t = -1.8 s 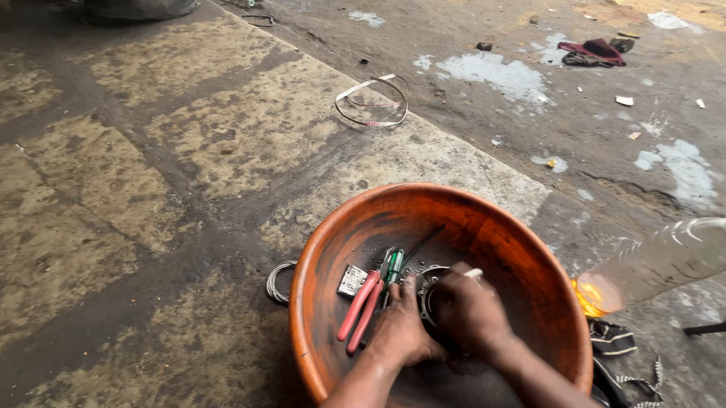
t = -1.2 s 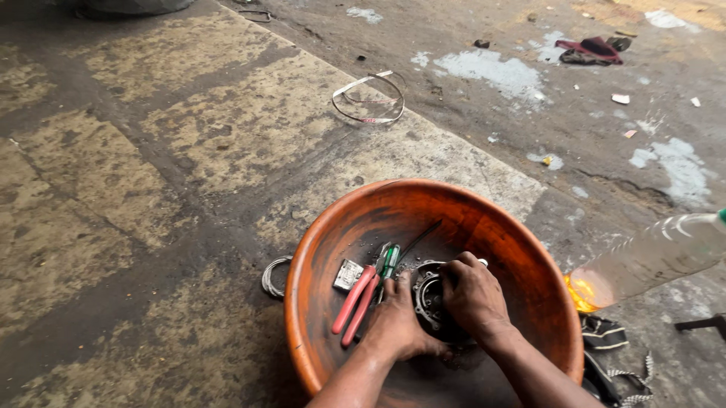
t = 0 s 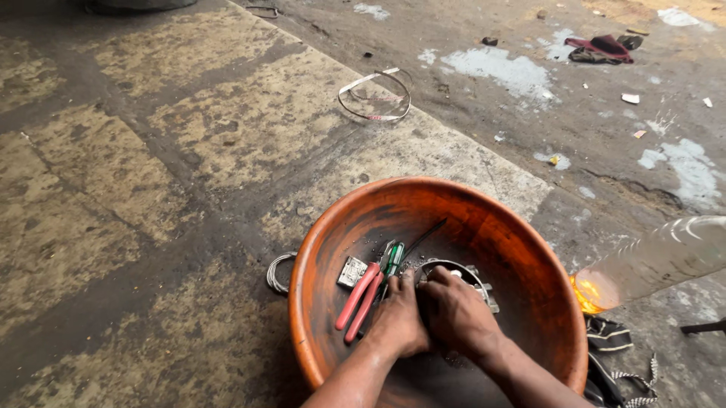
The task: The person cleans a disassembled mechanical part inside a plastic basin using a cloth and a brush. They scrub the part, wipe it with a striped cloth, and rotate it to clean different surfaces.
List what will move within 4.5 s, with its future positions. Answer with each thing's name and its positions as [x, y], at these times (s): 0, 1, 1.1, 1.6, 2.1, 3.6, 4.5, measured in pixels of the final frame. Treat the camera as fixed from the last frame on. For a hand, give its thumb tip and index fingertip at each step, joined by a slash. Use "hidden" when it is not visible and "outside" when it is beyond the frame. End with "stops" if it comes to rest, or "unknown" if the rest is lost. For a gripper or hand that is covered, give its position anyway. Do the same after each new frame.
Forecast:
right hand: [431, 303]/[419, 288] [429, 289]/[426, 285] [446, 266]/[447, 257] [441, 276]/[441, 270] [445, 270]/[446, 266] [436, 286]/[423, 276] [426, 299]/[420, 287]

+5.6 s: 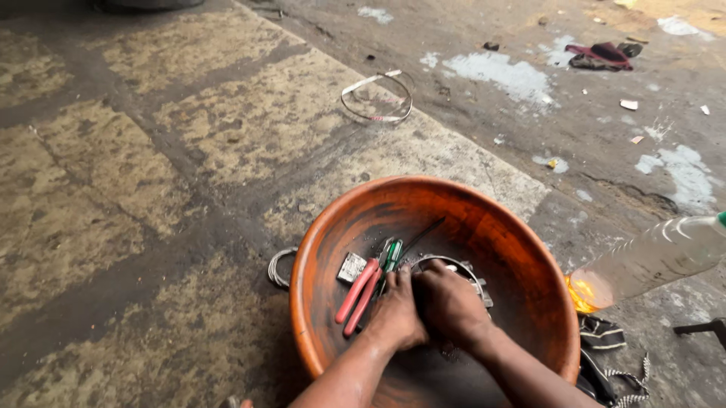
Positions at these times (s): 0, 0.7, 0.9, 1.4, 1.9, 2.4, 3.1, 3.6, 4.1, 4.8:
round metal housing: [451, 288] [444, 296] [444, 299] [444, 299] [444, 299] [430, 299] [436, 301] [438, 298] [434, 299] [440, 304]
black cloth with white stripes: [600, 340] [600, 340] [600, 340] [600, 340] [626, 331] [523, 297] [553, 303] [519, 314] [539, 301] [559, 323]
left hand: [439, 342]/[399, 260] [436, 333]/[399, 263] [417, 290]/[399, 268] [383, 281]/[375, 274] [405, 296]/[387, 282] [395, 293]/[402, 269] [396, 301]/[412, 273] [396, 298]/[408, 268] [396, 297]/[411, 274] [388, 309]/[384, 284]
right hand: [424, 293]/[415, 281] [515, 303]/[507, 292] [533, 322]/[524, 317] [594, 326]/[594, 327] [646, 294]/[639, 305] [426, 307]/[415, 273] [474, 275]/[469, 263] [493, 299]/[515, 303] [468, 318]/[472, 315] [588, 308]/[575, 298]

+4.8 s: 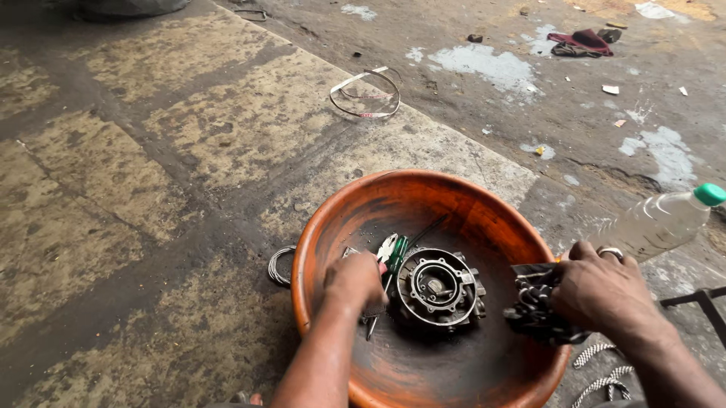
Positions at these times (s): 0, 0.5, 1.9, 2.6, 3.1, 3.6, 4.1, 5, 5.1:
round metal housing: [437, 288] [437, 288] [421, 280] [419, 281] [425, 277] stops
black cloth with white stripes: [544, 304] [532, 293] [523, 288] [520, 292] [526, 288] stops
left hand: [384, 300]/[379, 277] [414, 261]/[409, 254] [415, 295]/[399, 289] [408, 296]/[394, 292] [409, 293]/[398, 291] [414, 291]/[405, 289] [414, 294]/[402, 290] [414, 292]/[402, 293] [409, 290]/[404, 288]
right hand: [570, 289]/[559, 281] [415, 284]/[409, 255] [418, 252]/[418, 246] [421, 244]/[423, 239] [436, 240]/[430, 232] [416, 278]/[410, 262] [417, 250]/[416, 241] [420, 256]/[418, 245] [408, 277]/[402, 263]

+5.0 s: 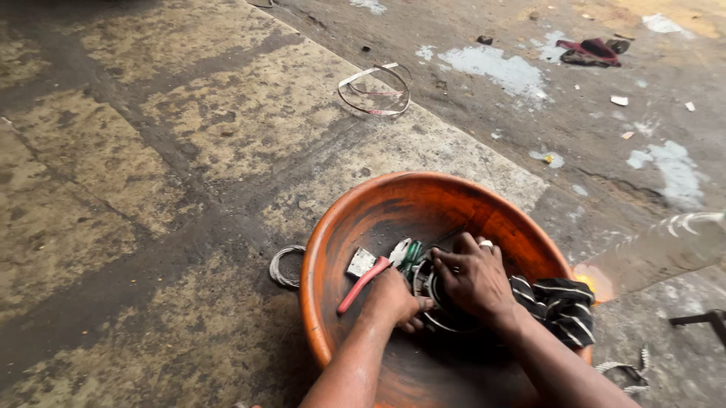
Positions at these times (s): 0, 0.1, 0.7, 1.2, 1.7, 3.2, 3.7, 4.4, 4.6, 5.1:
round metal housing: [447, 295] [449, 293] [460, 305] [457, 288] [456, 291] [452, 296] [455, 293] [455, 288] stops
left hand: [430, 303]/[416, 304] [425, 301]/[418, 298] [435, 314]/[414, 305] [433, 301]/[412, 309] [433, 301]/[412, 308] [435, 322]/[410, 301] [435, 317]/[404, 281] [436, 310]/[410, 296] [434, 312]/[397, 285] [431, 311]/[385, 267]
right hand: [439, 265]/[436, 254] [425, 288]/[419, 272] [442, 261]/[450, 253] outside outside [413, 262]/[422, 246] [427, 259]/[429, 245] [423, 244]/[426, 235] [434, 245]/[427, 237] [424, 243]/[422, 237]

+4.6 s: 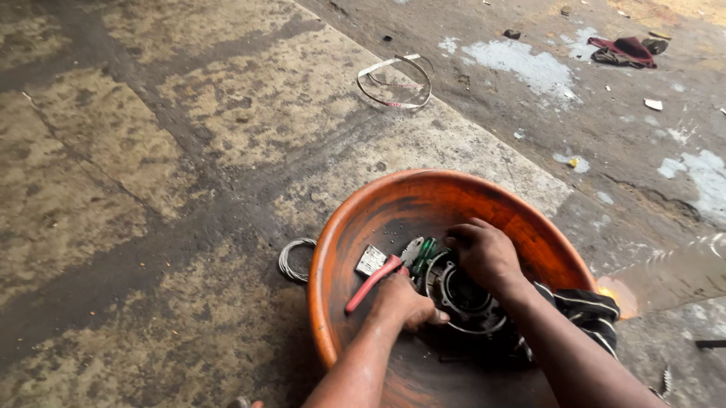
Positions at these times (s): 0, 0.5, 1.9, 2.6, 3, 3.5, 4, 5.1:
round metal housing: [467, 295] [462, 295] [469, 300] [464, 293] [464, 268] [545, 261] [493, 279] [460, 240]
black cloth with white stripes: [579, 320] [579, 320] [579, 320] [532, 331] [535, 338] [591, 328] stops
left hand: [445, 319]/[406, 288] [441, 318]/[395, 269] [438, 320]/[411, 281] [440, 289]/[405, 286] [433, 275]/[426, 272] [554, 340]/[525, 282] [437, 270]/[485, 257] [410, 249]/[446, 215]
right hand: [447, 250]/[441, 241] [437, 247]/[435, 241] [439, 271]/[443, 261] [531, 307]/[538, 308] [555, 325]/[559, 331] [632, 231]/[577, 232] [558, 242]/[544, 241] [499, 268]/[499, 269]

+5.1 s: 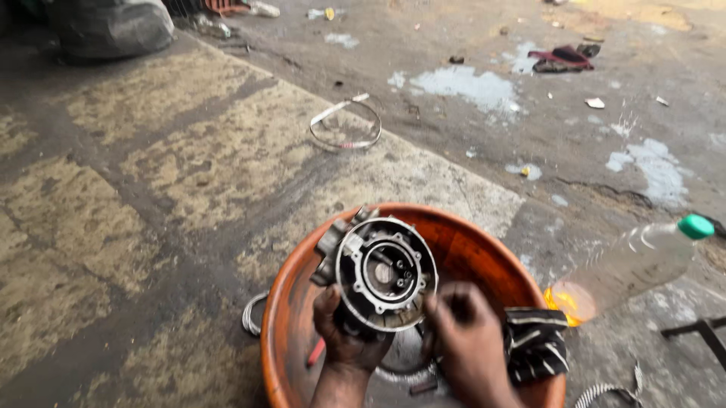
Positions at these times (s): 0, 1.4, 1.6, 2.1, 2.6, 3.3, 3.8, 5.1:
round metal housing: [381, 272] [400, 300] [399, 294] [395, 286] [388, 282] [367, 259] stops
left hand: [329, 290]/[370, 249] [336, 282]/[383, 265] [337, 278]/[384, 260] [336, 277]/[383, 258] [326, 273]/[374, 250] [328, 278]/[362, 246] [339, 277]/[362, 250] [321, 283]/[351, 248]
right hand: [428, 292]/[432, 292] [457, 276]/[460, 279] [456, 273]/[456, 277] [452, 286]/[456, 289] [442, 296]/[444, 303] [427, 293]/[422, 270] [440, 284]/[439, 272] [421, 288]/[420, 276]

